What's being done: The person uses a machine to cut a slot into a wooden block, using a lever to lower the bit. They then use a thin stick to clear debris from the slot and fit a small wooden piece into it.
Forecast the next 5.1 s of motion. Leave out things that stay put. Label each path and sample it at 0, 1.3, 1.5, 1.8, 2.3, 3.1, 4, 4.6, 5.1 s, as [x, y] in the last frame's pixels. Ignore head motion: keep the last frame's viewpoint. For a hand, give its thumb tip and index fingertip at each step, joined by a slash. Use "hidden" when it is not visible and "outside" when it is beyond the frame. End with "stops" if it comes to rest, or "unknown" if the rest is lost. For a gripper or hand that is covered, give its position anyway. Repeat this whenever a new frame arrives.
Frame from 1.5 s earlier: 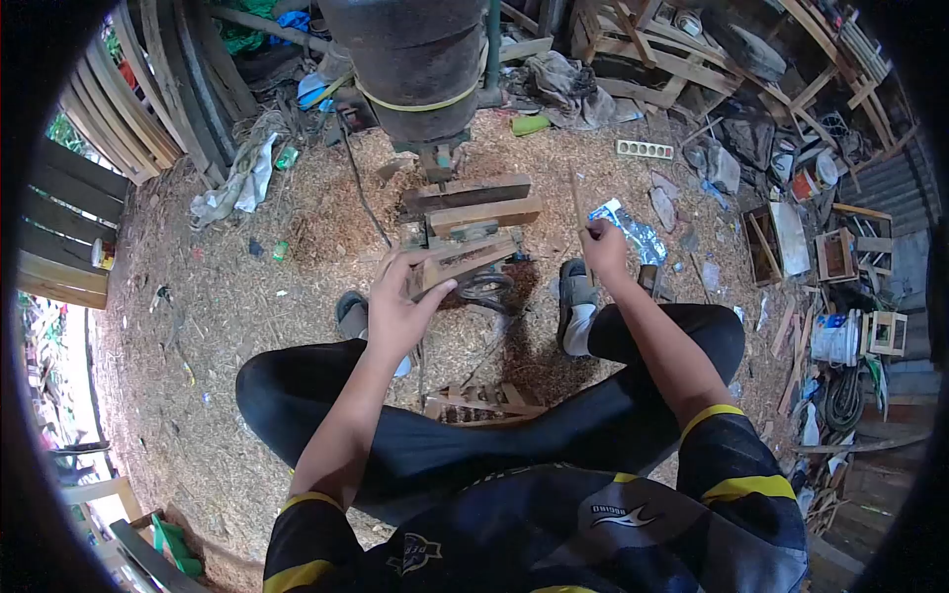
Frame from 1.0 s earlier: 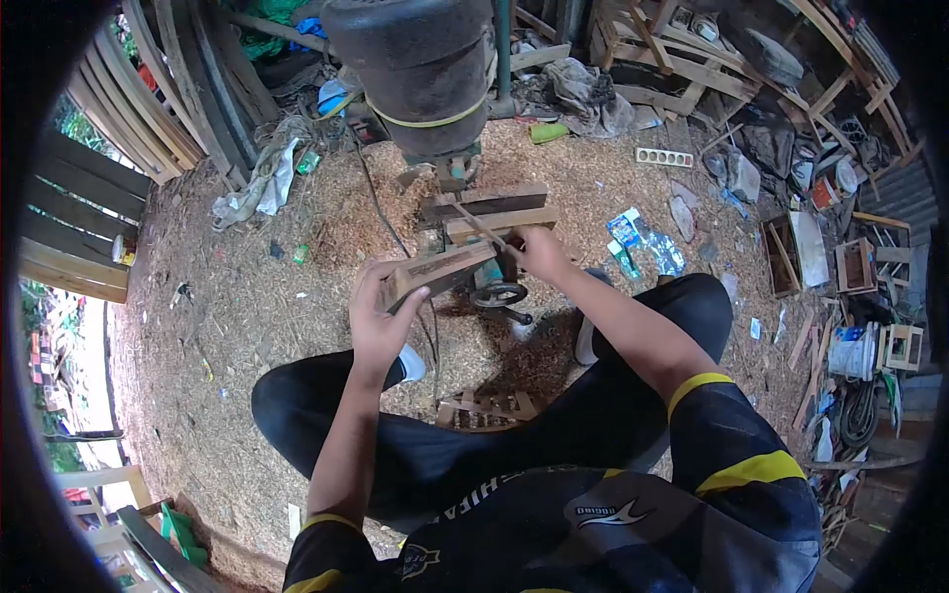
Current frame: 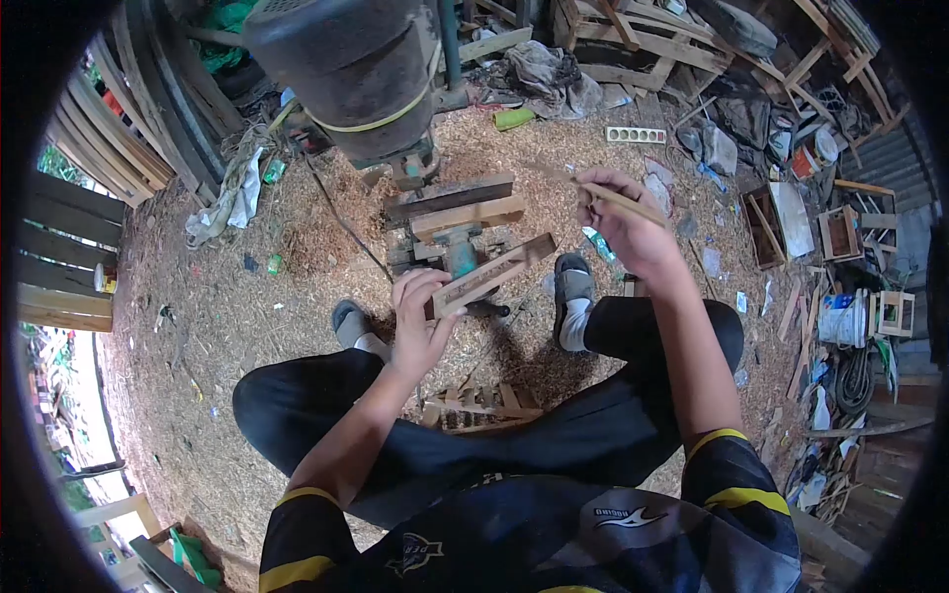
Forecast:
thin wooden stick: [605, 194] [578, 258] [577, 262] [561, 268] [546, 289] [525, 295] [524, 289] stops
left hand: [459, 308]/[440, 284] [462, 324]/[453, 287] [459, 324]/[452, 287] [459, 324]/[452, 287] [458, 328]/[449, 291] [458, 325]/[453, 288] stops
right hand: [596, 193]/[582, 177] [575, 273]/[581, 258] [573, 277]/[578, 262] [558, 277]/[559, 264] [536, 304]/[531, 293] [538, 306]/[527, 294] [529, 292]/[520, 288] [535, 297]/[518, 286] [528, 295]/[514, 286]

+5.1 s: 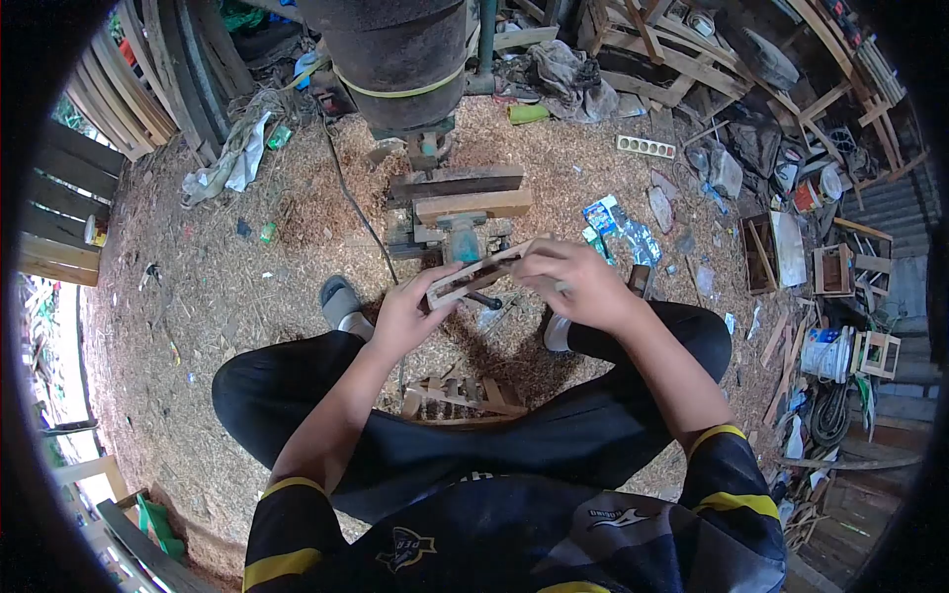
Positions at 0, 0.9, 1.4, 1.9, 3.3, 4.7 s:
thin wooden stick: [529, 276] [535, 284] [547, 267] [543, 277] [562, 285] [532, 286]

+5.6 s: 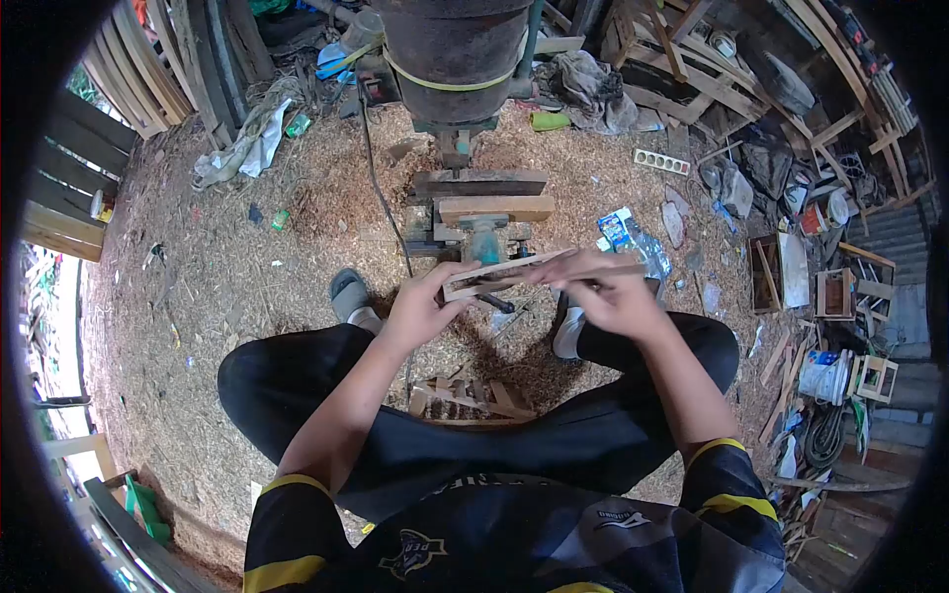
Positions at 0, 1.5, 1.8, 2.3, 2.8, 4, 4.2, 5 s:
thin wooden stick: [575, 274] [542, 286] [555, 296] [547, 263] [538, 267] [533, 265] [530, 268] hidden
right hand: [561, 281]/[553, 280] [534, 294]/[528, 290] [548, 306]/[538, 299] [536, 269]/[521, 265] [541, 262]/[521, 260] [591, 256]/[534, 259] [550, 262]/[540, 274] [543, 272]/[545, 301]

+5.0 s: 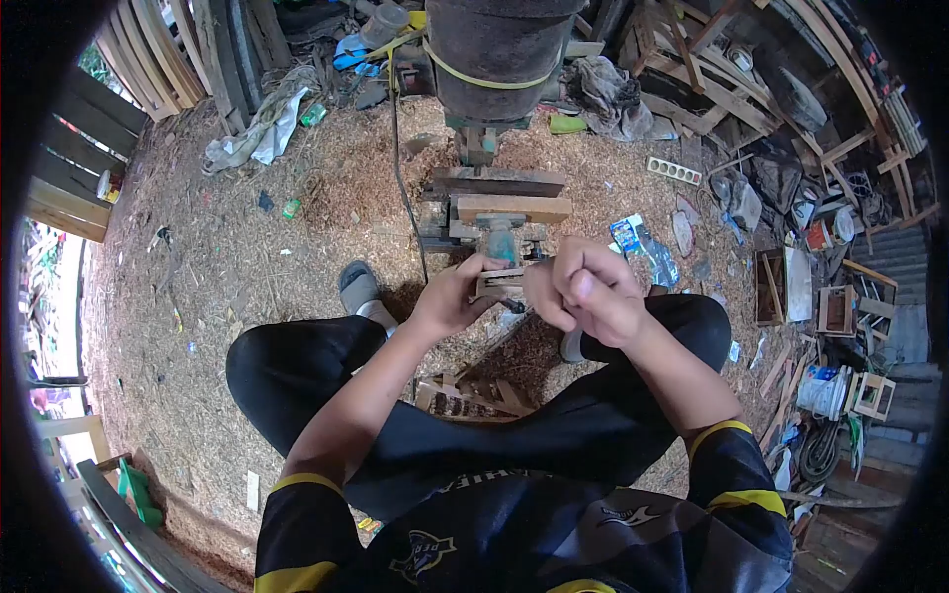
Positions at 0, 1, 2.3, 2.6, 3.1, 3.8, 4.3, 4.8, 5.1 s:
slotted wooden block: [515, 282] [530, 277] [533, 278] [538, 284] stops
thin wooden stick: hidden [575, 265] [554, 279] [565, 297] [590, 288] [562, 294] [554, 293] [569, 293] [619, 284]
left hand: [500, 299]/[501, 267] [487, 305]/[496, 268] [487, 304]/[503, 268] [485, 311]/[507, 271] [481, 307]/[502, 270] [497, 309]/[512, 273] [489, 310]/[509, 273] stops
right hand: [585, 272]/[579, 301] [673, 242]/[646, 290] [600, 264]/[603, 302] [610, 312]/[613, 331] [635, 287]/[635, 315] [600, 295]/[608, 322] [579, 299]/[597, 321] [611, 295]/[622, 321] [668, 275]/[670, 306]

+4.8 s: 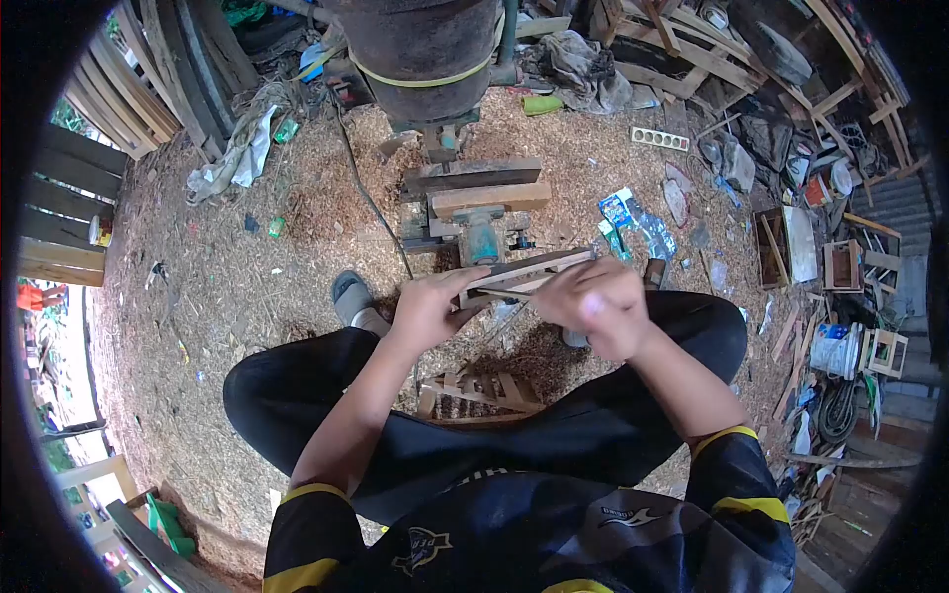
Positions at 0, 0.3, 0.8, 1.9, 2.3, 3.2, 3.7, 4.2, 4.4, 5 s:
slotted wooden block: [523, 276] [519, 275] [504, 269] [492, 273] [491, 270] [488, 263] [493, 266] [490, 266] [488, 262] [472, 263]
thin wooden stick: [531, 298] [589, 280] [589, 289] [534, 299] [544, 293] [552, 284] [537, 289] [522, 284] [526, 277] [534, 268]
left hand: [472, 309]/[488, 269] [468, 308]/[477, 269] [486, 296]/[478, 255] [479, 302]/[484, 261] [478, 299]/[483, 255] [476, 294]/[469, 250] [483, 294]/[475, 254] [480, 300]/[474, 255] [478, 296]/[470, 252] [466, 293]/[453, 251]
right hand: [574, 299]/[596, 321] [641, 267]/[652, 297] [666, 282]/[661, 317] [552, 358]/[580, 367] [567, 298]/[587, 327] [612, 276]/[621, 306] [565, 307]/[593, 320] [543, 309]/[581, 324] [556, 290]/[584, 303] [598, 257]/[611, 281]

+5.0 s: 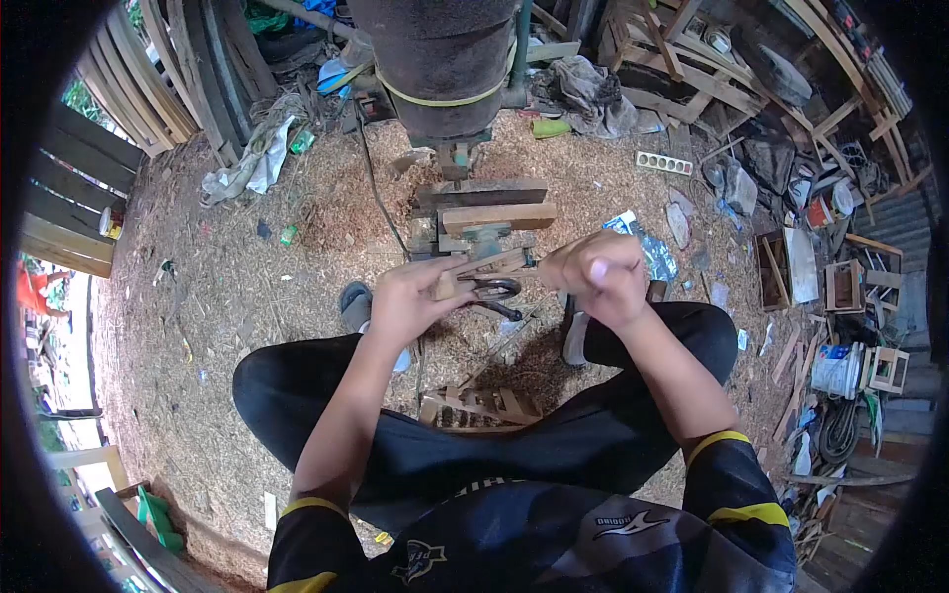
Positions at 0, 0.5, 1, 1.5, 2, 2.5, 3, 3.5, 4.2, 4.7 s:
slotted wooden block: [479, 273] [481, 268] [485, 266] [481, 268] [484, 272] [482, 270] [486, 273] [485, 271] [491, 264] [497, 264]
thin wooden stick: [537, 273] [534, 269] [580, 263] [592, 255] [578, 263] [572, 277] [576, 273] [580, 262] [595, 252] [580, 262]
right hand: [594, 262]/[607, 287] [579, 275]/[596, 294] [637, 261]/[642, 288] [655, 243]/[656, 276] [629, 252]/[638, 285] [611, 289]/[622, 311] [613, 287]/[627, 304] [627, 264]/[638, 293] [670, 239]/[664, 271] [636, 271]/[640, 295]

